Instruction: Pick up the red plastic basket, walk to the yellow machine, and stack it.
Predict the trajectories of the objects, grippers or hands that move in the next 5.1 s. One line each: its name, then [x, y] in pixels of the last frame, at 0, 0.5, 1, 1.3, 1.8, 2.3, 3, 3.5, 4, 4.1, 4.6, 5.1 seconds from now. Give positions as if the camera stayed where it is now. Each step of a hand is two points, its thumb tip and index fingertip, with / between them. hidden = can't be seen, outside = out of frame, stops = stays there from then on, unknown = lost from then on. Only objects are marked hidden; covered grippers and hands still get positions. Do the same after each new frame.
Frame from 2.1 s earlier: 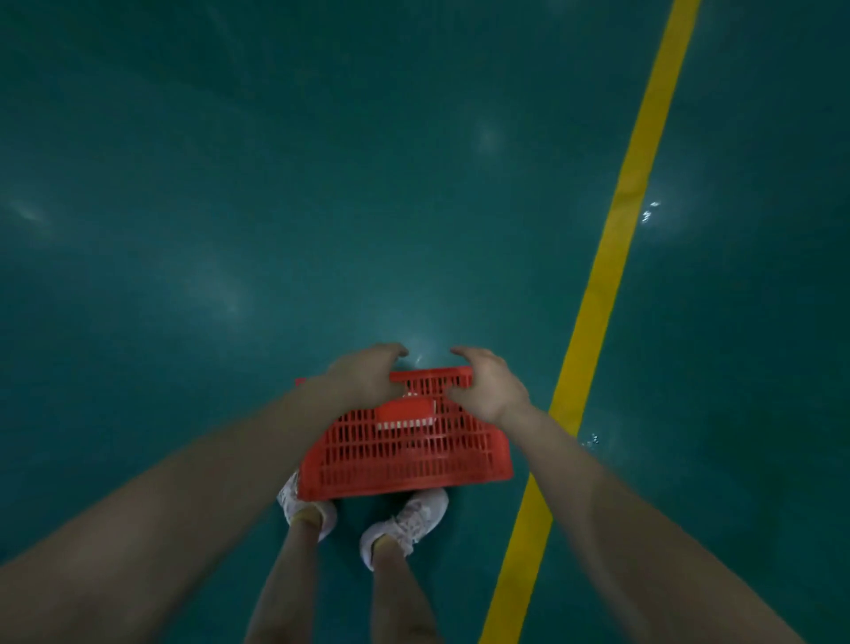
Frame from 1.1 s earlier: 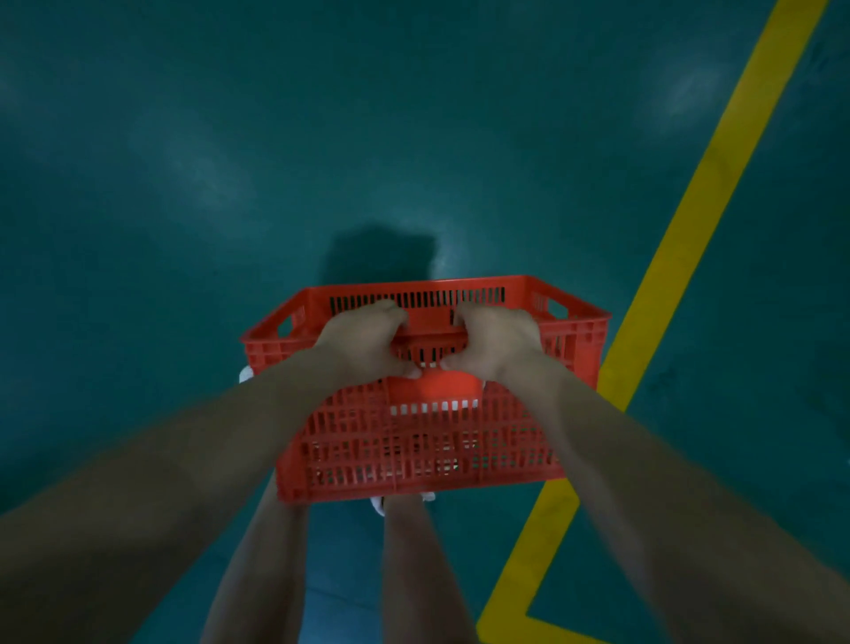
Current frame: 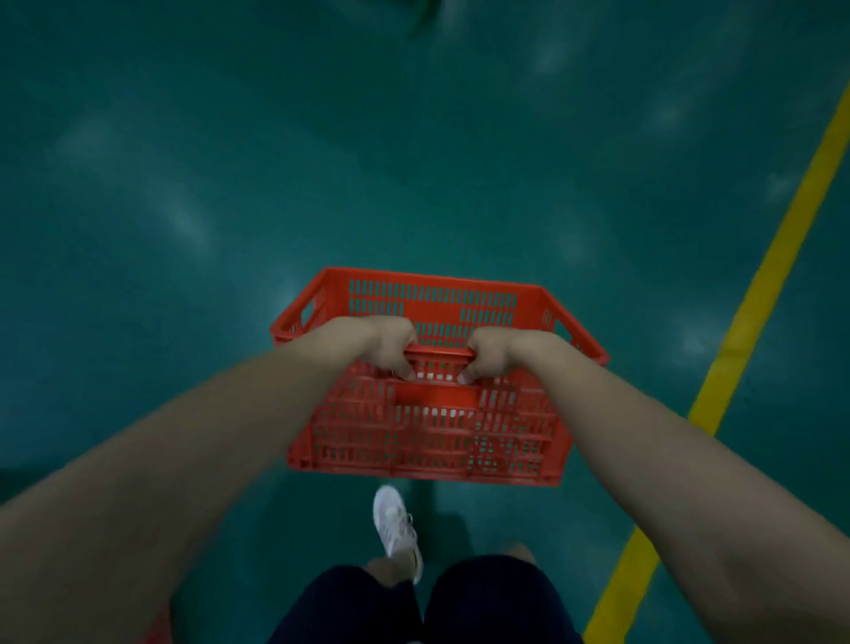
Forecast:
red plastic basket: [436, 378] [231, 166] outside outside outside outside outside outside outside outside outside outside
left hand: [411, 379]/[401, 369] [204, 162]/[200, 160] outside outside outside outside outside outside outside outside outside outside
right hand: [457, 381]/[465, 369] [279, 155]/[294, 140] outside outside outside outside outside outside outside outside outside outside

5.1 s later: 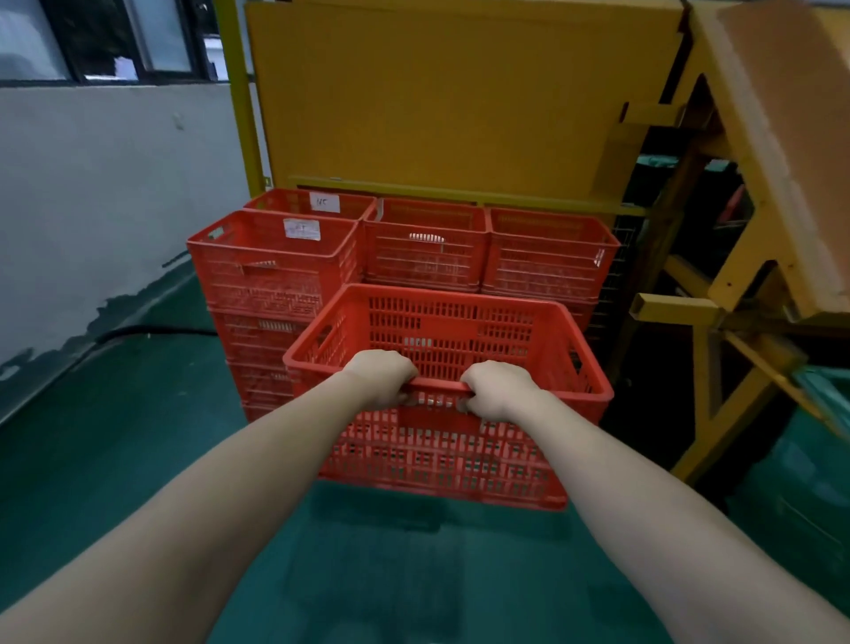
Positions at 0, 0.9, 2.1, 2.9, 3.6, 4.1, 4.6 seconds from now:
red plastic basket: [446, 392] [420, 310] [411, 306] [411, 286] [398, 280] [398, 280] hidden
left hand: [412, 395]/[405, 387] [405, 332]/[401, 331] [392, 334]/[391, 337] [402, 324]/[406, 319] [524, 323]/[541, 316] [692, 513]/[754, 529] outside
right hand: [455, 403]/[469, 401] [427, 335]/[433, 334] [418, 337]/[422, 339] [434, 325]/[431, 316] [538, 337]/[559, 329] [694, 573]/[773, 597] unknown

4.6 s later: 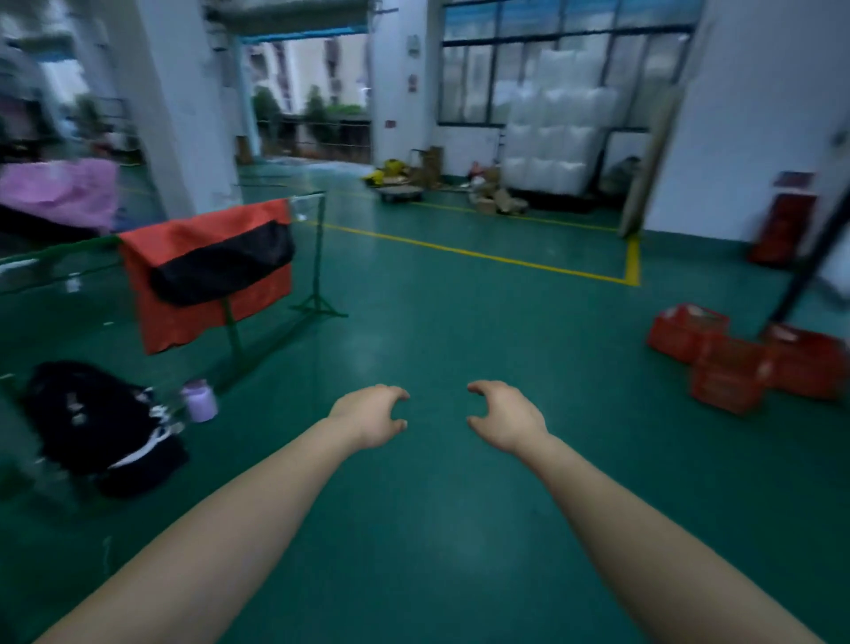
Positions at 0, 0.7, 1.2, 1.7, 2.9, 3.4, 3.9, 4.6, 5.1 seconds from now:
left hand: [406, 419]/[406, 390] [645, 364]/[648, 345] [690, 319]/[693, 306] [688, 268]/[692, 261] [709, 240]/[716, 239] [727, 260]/[740, 261] [722, 301]/[734, 308] [693, 339]/[699, 347] [698, 339]/[701, 346]
right hand: [473, 415]/[468, 382] [704, 378]/[708, 353] [740, 332]/[751, 315] [718, 277]/[727, 270] [721, 254]/[728, 254] [734, 271]/[742, 279] [726, 309]/[733, 319] [690, 344]/[697, 352] [696, 347]/[695, 348]

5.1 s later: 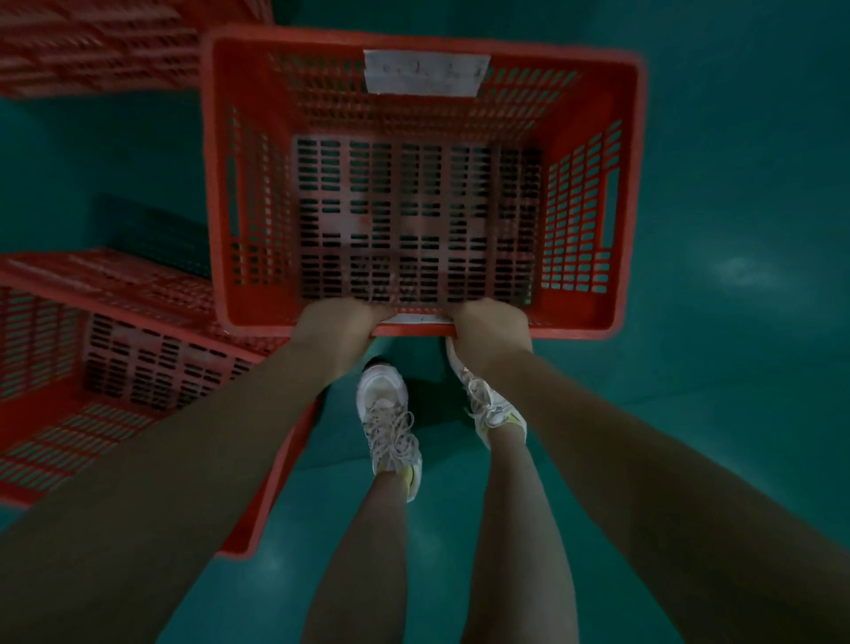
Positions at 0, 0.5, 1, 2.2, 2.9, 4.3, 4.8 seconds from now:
red plastic basket: [422, 193] [541, 239] hidden hidden hidden hidden hidden
left hand: [371, 328]/[403, 304] [477, 352]/[472, 339] unknown
right hand: [466, 327]/[453, 326] [612, 374]/[595, 356] unknown

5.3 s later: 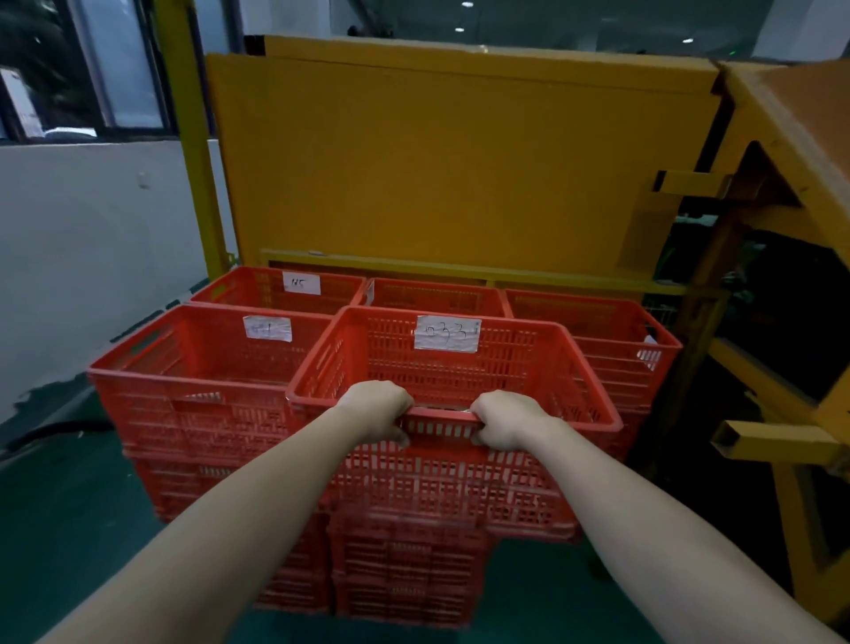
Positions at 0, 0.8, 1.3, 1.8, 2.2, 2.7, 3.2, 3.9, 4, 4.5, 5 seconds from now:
red plastic basket: [452, 414] [421, 375] [420, 376] [420, 377] [420, 376] [422, 377] [442, 384] [442, 384] hidden hidden hidden
left hand: [408, 442]/[399, 420] [390, 406]/[385, 396] [390, 407]/[387, 395] [391, 411]/[385, 399] [392, 414]/[382, 403] [394, 418]/[389, 398] [389, 391]/[373, 359] outside unknown
right hand: [475, 437]/[475, 430] [438, 402]/[440, 402] [438, 402]/[439, 401] [439, 406]/[439, 407] [439, 411]/[442, 411] [434, 415]/[443, 413] [413, 363]/[405, 355] outside outside unknown

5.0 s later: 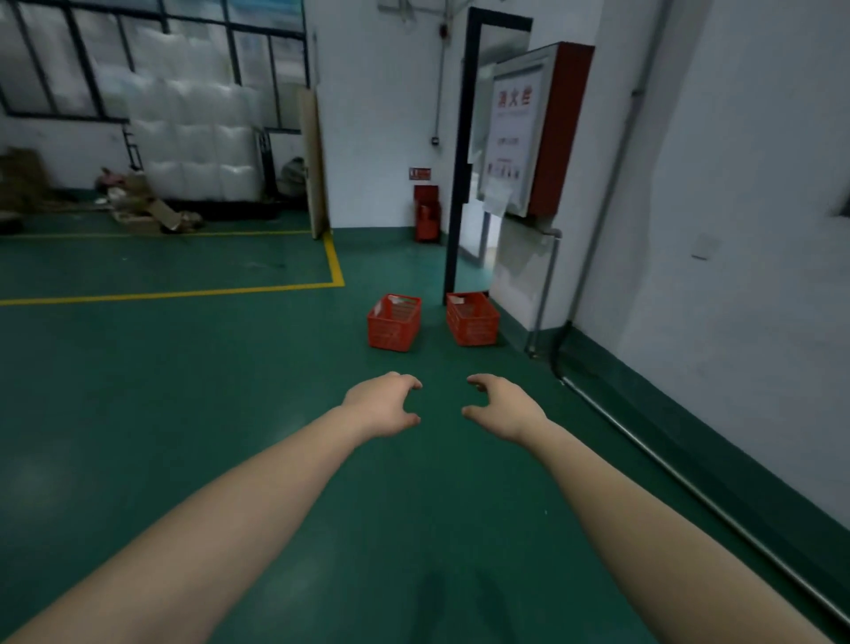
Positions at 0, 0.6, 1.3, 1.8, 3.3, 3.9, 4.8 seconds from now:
red plastic basket: [394, 323] [394, 323] [394, 323] [394, 323] [394, 323] [393, 323] [397, 295]
left hand: [421, 417]/[420, 380] [424, 309]/[418, 295] [425, 253]/[421, 248] [438, 234]/[433, 230] [414, 275]/[406, 278] [418, 315]/[410, 318] [401, 282]/[399, 285]
right hand: [463, 408]/[469, 375] [446, 302]/[447, 288] [440, 245]/[442, 236] [451, 225]/[449, 218] [417, 270]/[410, 273] [418, 310]/[410, 315] [403, 279]/[402, 282]

